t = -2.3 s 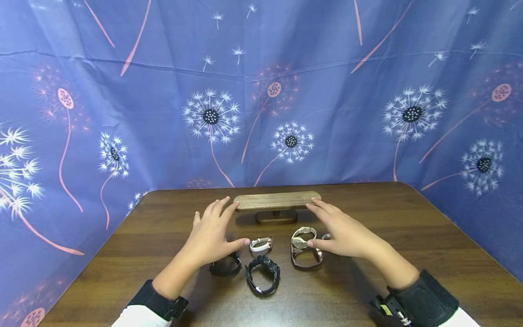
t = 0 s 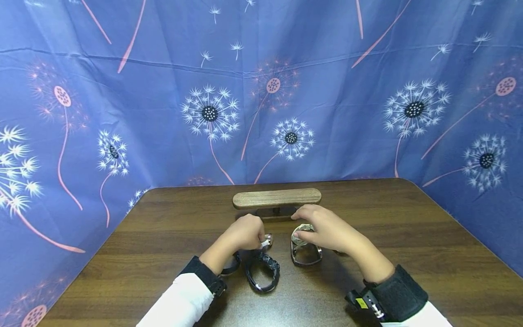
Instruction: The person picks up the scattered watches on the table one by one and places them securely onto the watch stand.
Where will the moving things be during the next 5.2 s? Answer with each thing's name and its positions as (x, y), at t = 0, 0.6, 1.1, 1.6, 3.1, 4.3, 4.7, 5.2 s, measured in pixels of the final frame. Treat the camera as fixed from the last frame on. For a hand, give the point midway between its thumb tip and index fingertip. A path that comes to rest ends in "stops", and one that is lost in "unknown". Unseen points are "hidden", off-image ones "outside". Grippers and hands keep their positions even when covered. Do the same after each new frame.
small white watch with rose-gold case: (266, 243) (269, 230) (279, 211) (281, 199) (285, 199) (304, 205) (318, 202) (330, 197)
left hand: (262, 246) (268, 236) (281, 222) (283, 211) (287, 213) (274, 214) (254, 210) (238, 202)
right hand: (299, 228) (299, 228) (298, 210) (291, 202) (289, 202) (310, 205) (324, 203) (338, 195)

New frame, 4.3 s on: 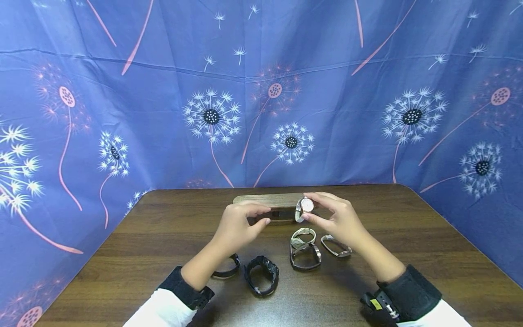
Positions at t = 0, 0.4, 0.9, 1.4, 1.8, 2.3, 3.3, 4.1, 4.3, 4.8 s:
small white watch with rose-gold case: (305, 208) (318, 206) (330, 200) (330, 196) (326, 197) (317, 199) (307, 200) (298, 201) (294, 201) (286, 202)
left hand: (275, 217) (255, 213) (239, 204) (240, 202) (245, 203) stops
right hand: (310, 208) (324, 207) (337, 199) (337, 194) (331, 196) (323, 199) (311, 202) (301, 202) (297, 203) (288, 205)

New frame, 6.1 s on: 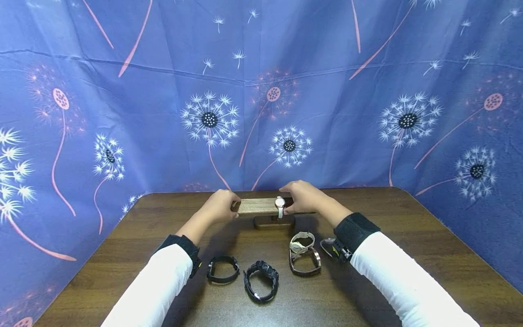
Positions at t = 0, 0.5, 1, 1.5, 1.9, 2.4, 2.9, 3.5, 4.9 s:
black analog watch: (223, 269) (223, 269) (223, 269) (223, 269) (223, 269) (223, 269) (224, 270) (228, 251) (255, 237)
left hand: (243, 211) (239, 209) (236, 218) (234, 227) (233, 242) (229, 261) (227, 262) (225, 245) (252, 227)
right hand: (287, 204) (291, 214) (291, 228) (295, 236) (296, 247) (290, 261) (288, 259) (289, 257) (271, 246)

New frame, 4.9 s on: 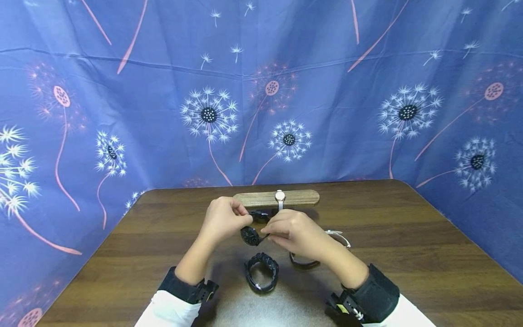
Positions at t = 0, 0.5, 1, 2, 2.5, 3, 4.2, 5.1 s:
black analog watch: (255, 230) (264, 216) (272, 197) (269, 204) (272, 212) (277, 218) (332, 179) (332, 187)
left hand: (251, 221) (259, 204) (275, 201) (274, 204) (277, 216) (281, 219) (246, 197) (230, 197)
right hand: (270, 239) (279, 224) (288, 205) (284, 214) (287, 215) (285, 219) (339, 180) (339, 187)

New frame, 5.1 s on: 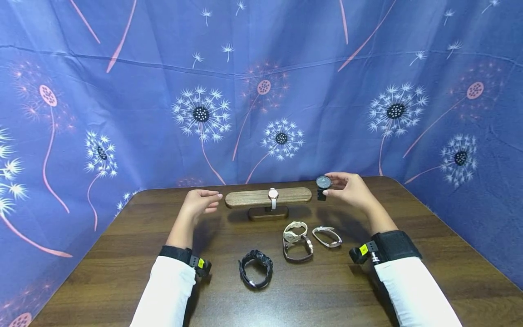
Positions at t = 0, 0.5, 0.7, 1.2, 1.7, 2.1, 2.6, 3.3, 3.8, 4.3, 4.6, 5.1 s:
black analog watch: (324, 184) (313, 190) (311, 192) (306, 194) (302, 194) (295, 193) (288, 195) stops
left hand: (223, 196) (231, 199) (232, 200) (233, 201) (232, 201) (233, 201) (233, 201) (232, 201) (233, 201) (229, 200) (229, 199) (234, 206)
right hand: (330, 184) (322, 191) (318, 193) (313, 195) (308, 196) (302, 196) (295, 197) (292, 197) (293, 195) (298, 194) (302, 196) (308, 210)

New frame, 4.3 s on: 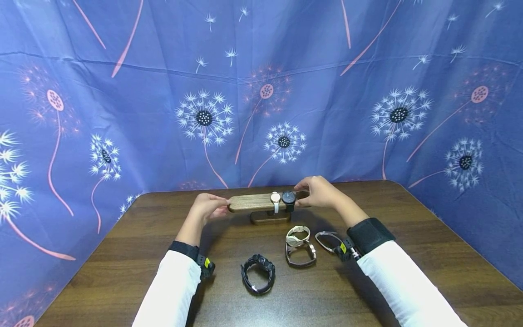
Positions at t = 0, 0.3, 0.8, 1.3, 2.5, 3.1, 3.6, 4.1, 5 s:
chunky black digital watch: (258, 274) (258, 274) (258, 274) (258, 274) (258, 274) (258, 273) (262, 260) (267, 241) (270, 231)
left hand: (232, 204) (232, 202) (236, 209) (248, 235) (254, 266) (253, 265) (258, 250) (262, 231) (265, 220)
right hand: (301, 198) (305, 200) (311, 214) (308, 235) (294, 261) (294, 261) (295, 257) (293, 241) (281, 235)

